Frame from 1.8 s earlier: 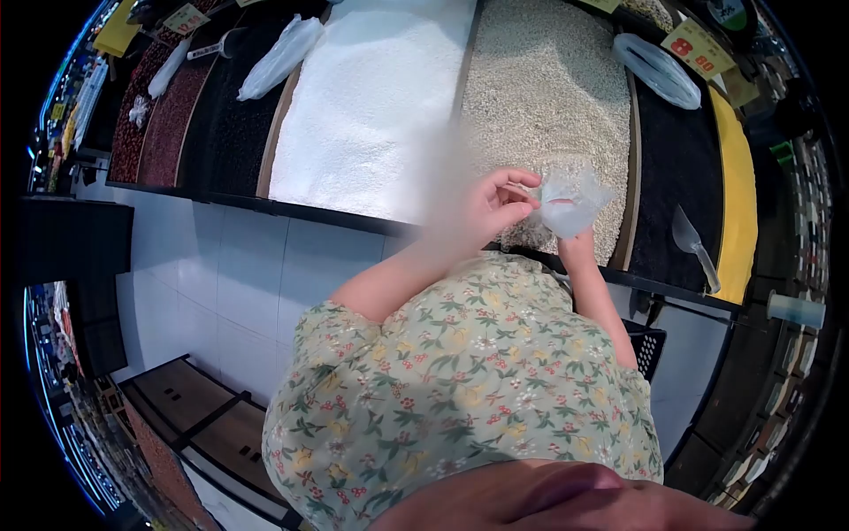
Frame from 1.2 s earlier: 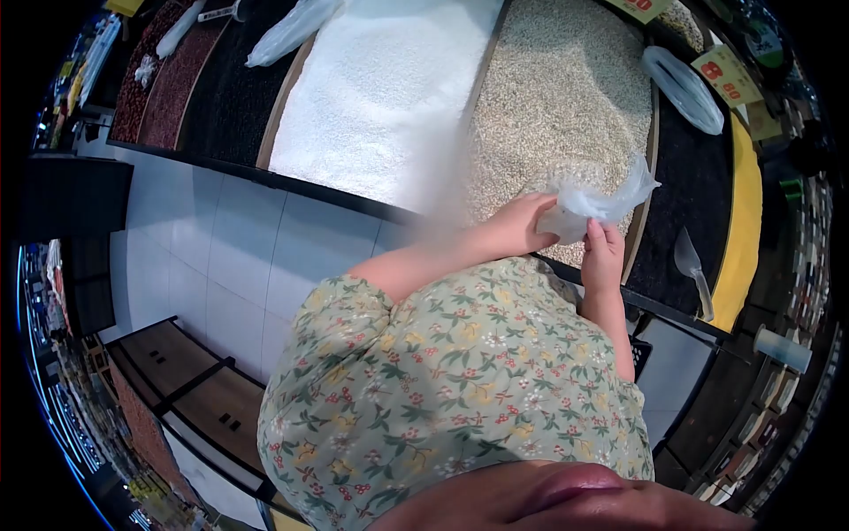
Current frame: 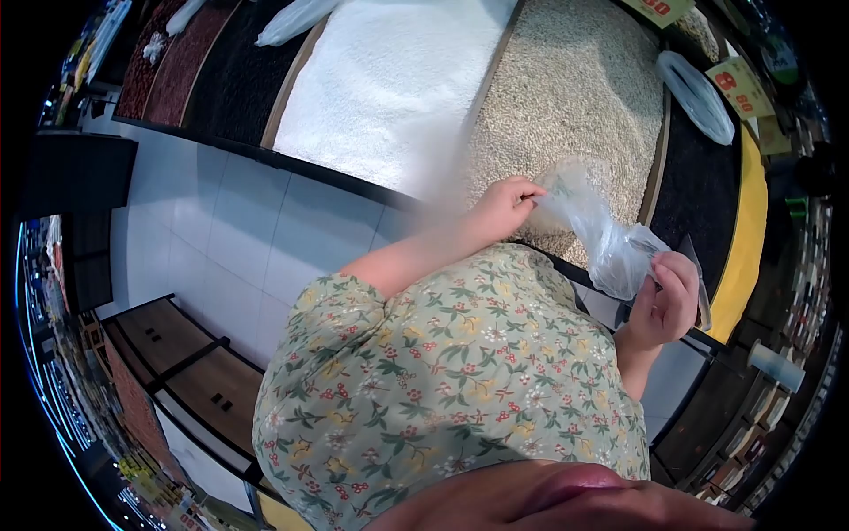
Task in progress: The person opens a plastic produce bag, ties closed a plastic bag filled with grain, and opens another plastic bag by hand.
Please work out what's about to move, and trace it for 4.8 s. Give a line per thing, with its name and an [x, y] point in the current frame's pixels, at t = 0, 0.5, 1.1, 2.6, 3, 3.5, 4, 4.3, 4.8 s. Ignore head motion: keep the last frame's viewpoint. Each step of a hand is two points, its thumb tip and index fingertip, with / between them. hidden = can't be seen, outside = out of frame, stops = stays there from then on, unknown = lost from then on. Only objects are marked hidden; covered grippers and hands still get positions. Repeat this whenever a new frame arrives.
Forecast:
translucent plastic produce bag: [600, 234] [576, 231] [609, 224] [584, 220] [583, 219] [588, 208] [586, 180] [575, 179] [569, 200]
left hand: [533, 204]/[543, 197] [535, 210]/[552, 202] [546, 226]/[540, 220] [539, 225]/[538, 221] [541, 213]/[544, 203] [531, 212]/[538, 197] [533, 213]/[540, 185] [545, 225]/[546, 190] [557, 218]/[547, 200]
right hand: [652, 269]/[664, 261] [587, 254]/[597, 218] [668, 231]/[667, 213] [543, 246]/[548, 226] [541, 247]/[539, 234] [574, 223]/[573, 226] [613, 129]/[604, 134] [592, 142]/[580, 134] [571, 185]/[563, 177]

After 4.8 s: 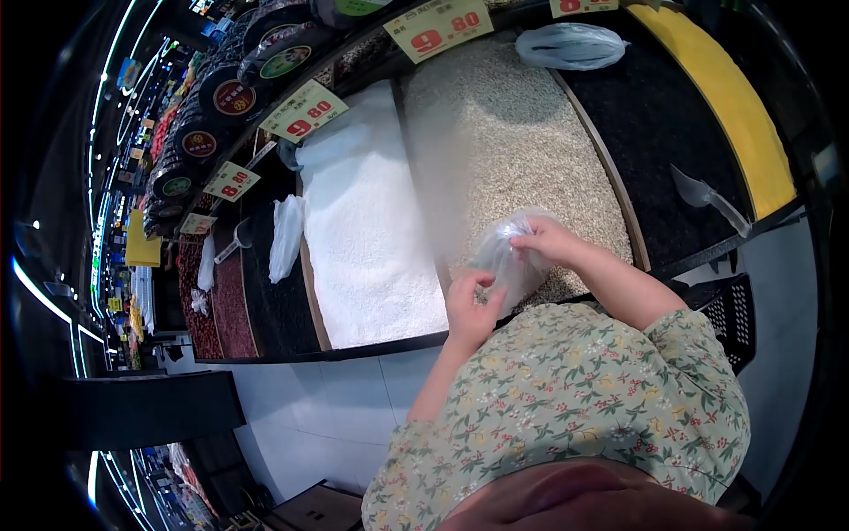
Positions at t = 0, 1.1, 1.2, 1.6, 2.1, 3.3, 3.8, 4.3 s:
translucent plastic produce bag: [512, 259] [514, 244] [514, 247] [509, 246] [504, 222] [469, 198] [441, 157] [409, 160]
left hand: [502, 285]/[488, 279] [505, 292]/[497, 293] [508, 293]/[500, 295] [478, 265]/[473, 267] [478, 231]/[463, 221] [422, 205]/[432, 218] [339, 150]/[360, 151] [263, 179]/[297, 181]
right hand: [511, 244]/[506, 242] [521, 228]/[510, 220] [519, 238]/[509, 224] [506, 292]/[506, 277] [490, 206]/[483, 203] [521, 165]/[517, 164] [529, 148]/[519, 147] [521, 149]/[505, 146]

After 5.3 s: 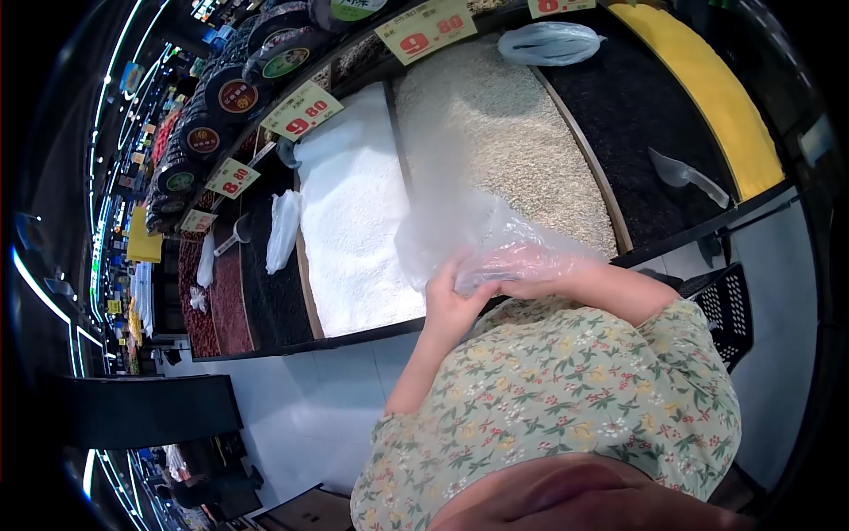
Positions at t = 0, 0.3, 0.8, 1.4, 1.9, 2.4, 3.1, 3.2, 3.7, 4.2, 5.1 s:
translucent plastic produce bag: [480, 247] [488, 254] [509, 290] [523, 278] [547, 261] [513, 272] [529, 265] [526, 265] [530, 247] [490, 247] [405, 90]
left hand: [491, 281]/[471, 254] [474, 278]/[468, 264] [477, 285]/[496, 268] [498, 319]/[514, 279] [502, 274]/[505, 255] [467, 284]/[479, 271] [472, 273]/[480, 258] [468, 260]/[475, 246] [475, 260]/[477, 237] [420, 263]/[423, 244] [397, 313]/[401, 304]
right hand: [488, 286]/[466, 269] [510, 320]/[478, 286] [525, 268]/[497, 232] [540, 242]/[530, 227] [571, 244]/[565, 243] [544, 259]/[538, 241] [575, 257]/[562, 243] [579, 280]/[561, 260] [594, 236]/[586, 231] [553, 217]/[549, 213] [518, 173]/[516, 168]

